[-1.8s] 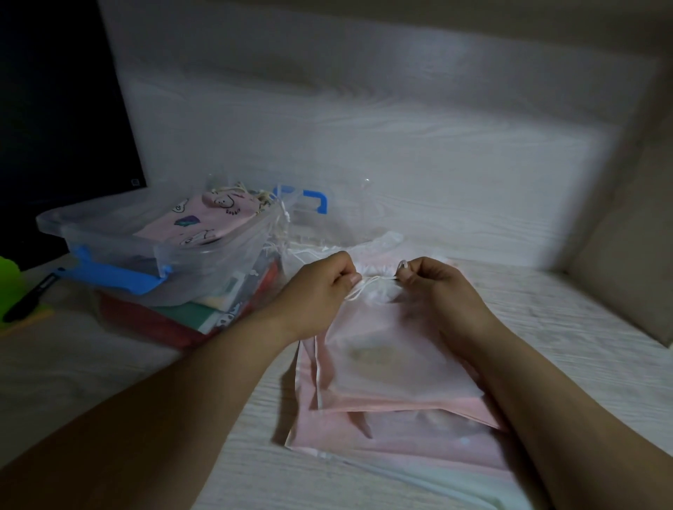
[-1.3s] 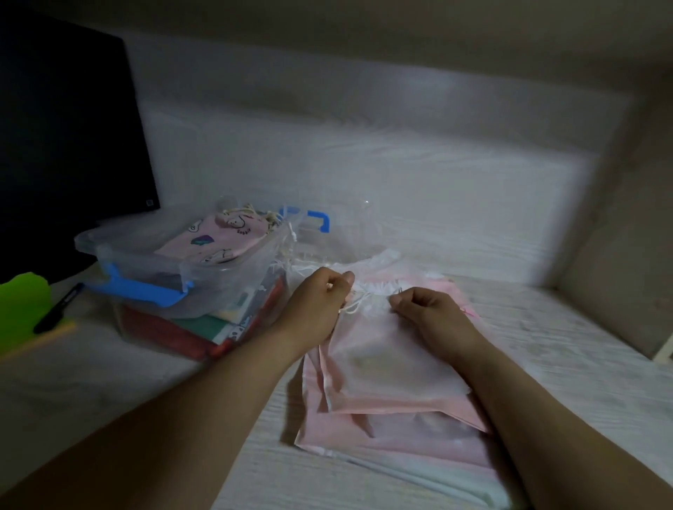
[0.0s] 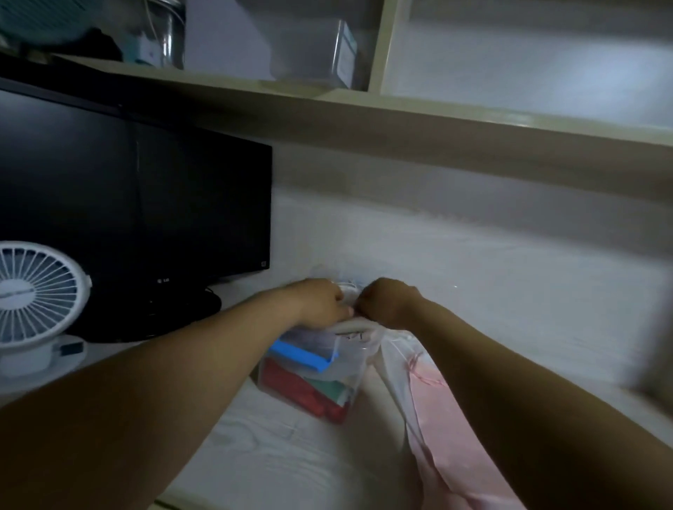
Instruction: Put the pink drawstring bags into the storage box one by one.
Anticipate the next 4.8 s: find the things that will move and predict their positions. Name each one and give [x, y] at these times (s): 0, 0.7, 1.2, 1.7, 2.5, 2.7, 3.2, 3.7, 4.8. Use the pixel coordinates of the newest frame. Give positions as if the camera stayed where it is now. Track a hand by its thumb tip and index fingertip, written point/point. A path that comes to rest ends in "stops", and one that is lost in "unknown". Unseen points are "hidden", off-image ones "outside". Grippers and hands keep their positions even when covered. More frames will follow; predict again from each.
small translucent drawstring bag: [342, 327] [359, 306] [331, 315] stops
small pink drawstring bag: [450, 426] [450, 426] [450, 426] [469, 437] [472, 449] [472, 461] [466, 493] [457, 483] outside
left hand: [351, 311]/[337, 309] [362, 330]/[365, 330] [467, 317]/[473, 311] [432, 383]/[417, 373] [436, 359]/[422, 373] [436, 358]/[423, 375] [444, 354]/[455, 357] [410, 338]/[432, 354] [476, 344]/[488, 365]
right hand: [359, 304]/[361, 308] [435, 320]/[432, 334] [502, 343]/[490, 352] [519, 398]/[524, 413] [524, 407]/[511, 395] [521, 399]/[508, 393] [511, 378]/[493, 372] [522, 373]/[526, 377] [521, 356]/[507, 353]

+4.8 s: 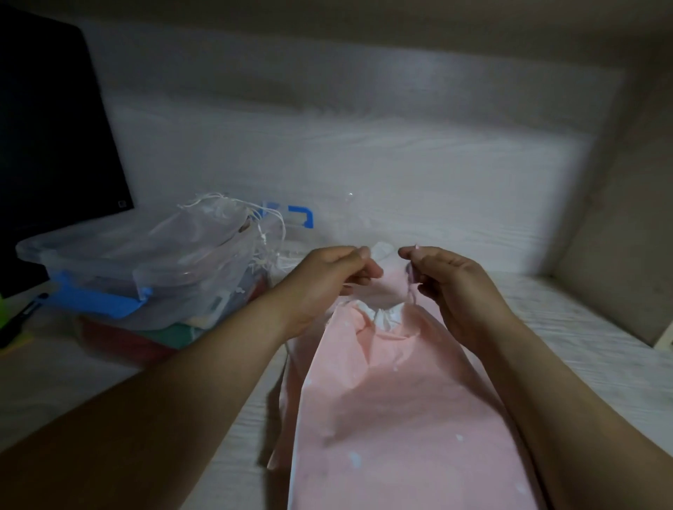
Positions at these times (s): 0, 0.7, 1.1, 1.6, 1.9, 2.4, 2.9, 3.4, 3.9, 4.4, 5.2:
small pink drawstring bag: [394, 421] [393, 420] [390, 420] [388, 420] [386, 418] [381, 429] [372, 427] [375, 424] [381, 428] [401, 432] [428, 428]
left hand: [363, 251]/[378, 273] [373, 267]/[394, 290] [365, 265]/[385, 283] [352, 255]/[374, 268] [356, 265]/[361, 285] [363, 225]/[381, 240] [375, 274]/[377, 263] [373, 293]/[366, 306] [384, 316]/[379, 317] [375, 318]/[362, 323] [374, 311]/[363, 319]
right hand: [414, 257]/[399, 256] [399, 263]/[400, 238] [409, 280]/[419, 296] [366, 304]/[383, 328] [376, 303]/[370, 309] [373, 313]/[370, 319] [377, 307]/[374, 317] [383, 305]/[382, 306] [379, 302]/[378, 307] [375, 299]/[378, 307] [377, 296]/[378, 303]

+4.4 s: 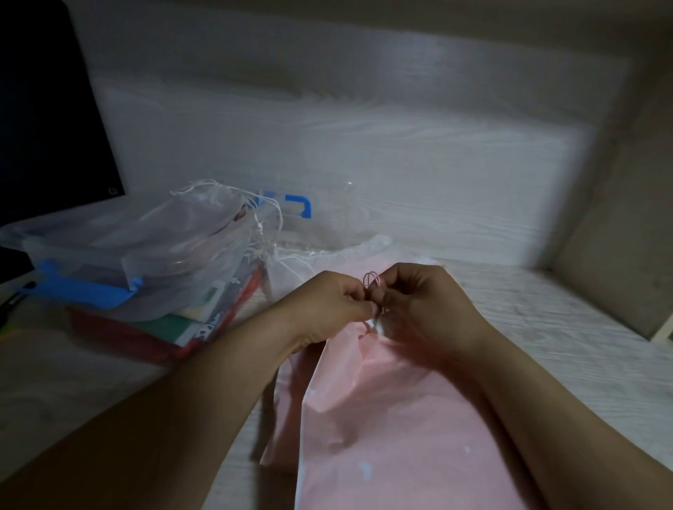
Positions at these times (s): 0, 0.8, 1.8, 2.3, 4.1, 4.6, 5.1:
small pink drawstring bag: [400, 426] [427, 420] [400, 393] [374, 327] [206, 230] [205, 227] [204, 224]
left hand: [374, 311]/[361, 316] [373, 303]/[362, 311] [320, 244]/[308, 261] [326, 295]/[343, 289] [158, 207]/[172, 197] unknown
right hand: [374, 291]/[377, 300] [377, 288]/[377, 296] [404, 299]/[417, 314] [421, 309]/[412, 303] [176, 225]/[189, 202] unknown

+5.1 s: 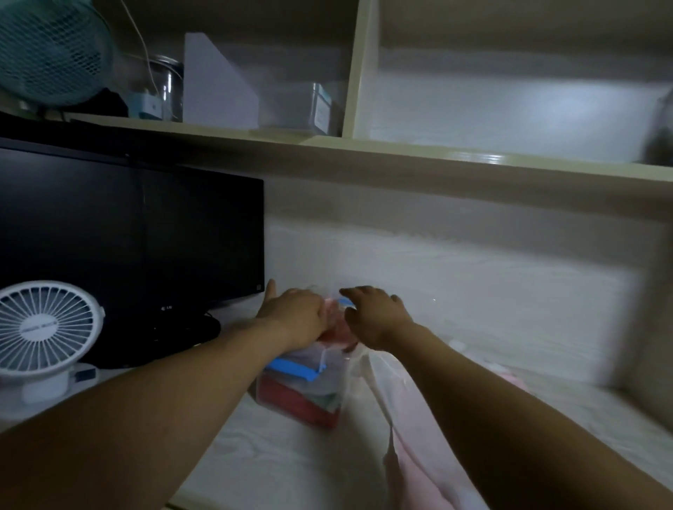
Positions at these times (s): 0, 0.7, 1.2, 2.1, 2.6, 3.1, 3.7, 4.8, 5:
large translucent drawstring bag: [419, 426] [419, 426] [463, 433] outside [470, 508] outside outside outside outside
left hand: [330, 306]/[326, 310] [404, 410]/[386, 383] [400, 401]/[386, 386] [404, 414]/[396, 421] [404, 397]/[408, 400] [411, 361]/[417, 378] [391, 336]/[395, 351] [542, 368]/[572, 390] [512, 337]/[536, 372]
right hand: [351, 308]/[344, 287] [523, 412]/[516, 413] [522, 429]/[530, 412] [531, 410]/[518, 428] [503, 391]/[495, 401] [509, 388]/[499, 395] [630, 420]/[656, 435] [546, 319]/[510, 347] [537, 462]/[496, 485]

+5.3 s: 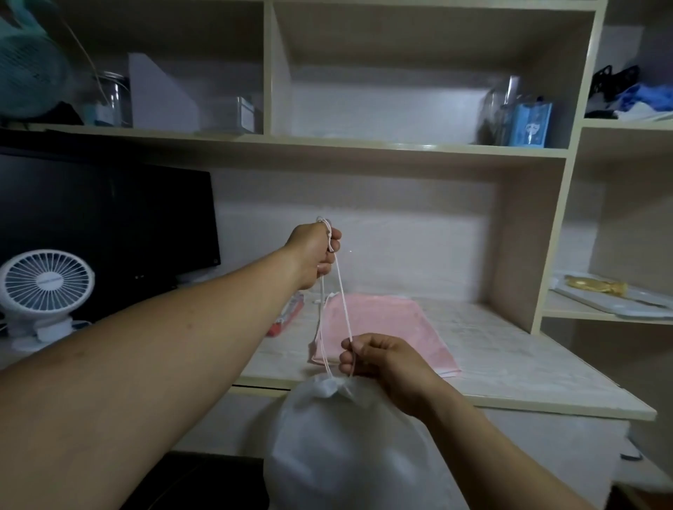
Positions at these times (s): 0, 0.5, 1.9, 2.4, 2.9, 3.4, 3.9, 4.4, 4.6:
large translucent drawstring bag: [352, 452] [322, 463] [356, 425] [360, 426] [374, 427] [352, 404] [338, 378] [362, 339] [368, 317]
left hand: [325, 229]/[336, 238] [309, 222]/[318, 232] [352, 341]/[347, 346] [349, 333]/[339, 339] [350, 332]/[339, 338] [320, 327]/[308, 331] [320, 278]/[324, 306] [335, 289]/[340, 294] [342, 279]/[345, 279]
right hand: [355, 348]/[344, 352] [341, 364]/[334, 371] [359, 333]/[356, 333] [355, 322]/[354, 326] [353, 318]/[357, 322] [375, 308]/[377, 321] [381, 281]/[379, 292] [407, 287]/[395, 303] [408, 307]/[404, 306]

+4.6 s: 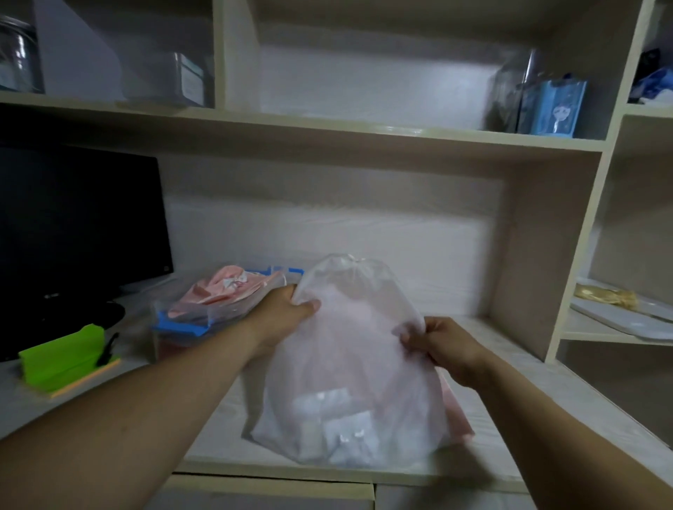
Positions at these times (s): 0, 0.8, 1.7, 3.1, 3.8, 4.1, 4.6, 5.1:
large translucent drawstring bag: [352, 363] [353, 378] [312, 295] [204, 302] [221, 291] stops
large pink drawstring bag: [454, 412] [454, 412] [454, 412] [454, 412] [454, 412] [360, 361] [363, 360] [351, 413]
left hand: [319, 306]/[323, 305] [285, 350]/[304, 351] [257, 271]/[271, 253] [246, 272]/[233, 267] [312, 289]/[311, 295] [305, 351]/[292, 348] [303, 336]/[301, 331] [292, 346]/[296, 352]
right hand: [404, 340]/[399, 339] [393, 359]/[392, 365] [363, 284]/[369, 270] [232, 265]/[237, 272] [371, 294]/[377, 309] [414, 354]/[421, 354] [424, 353]/[431, 352] [416, 351]/[407, 361]

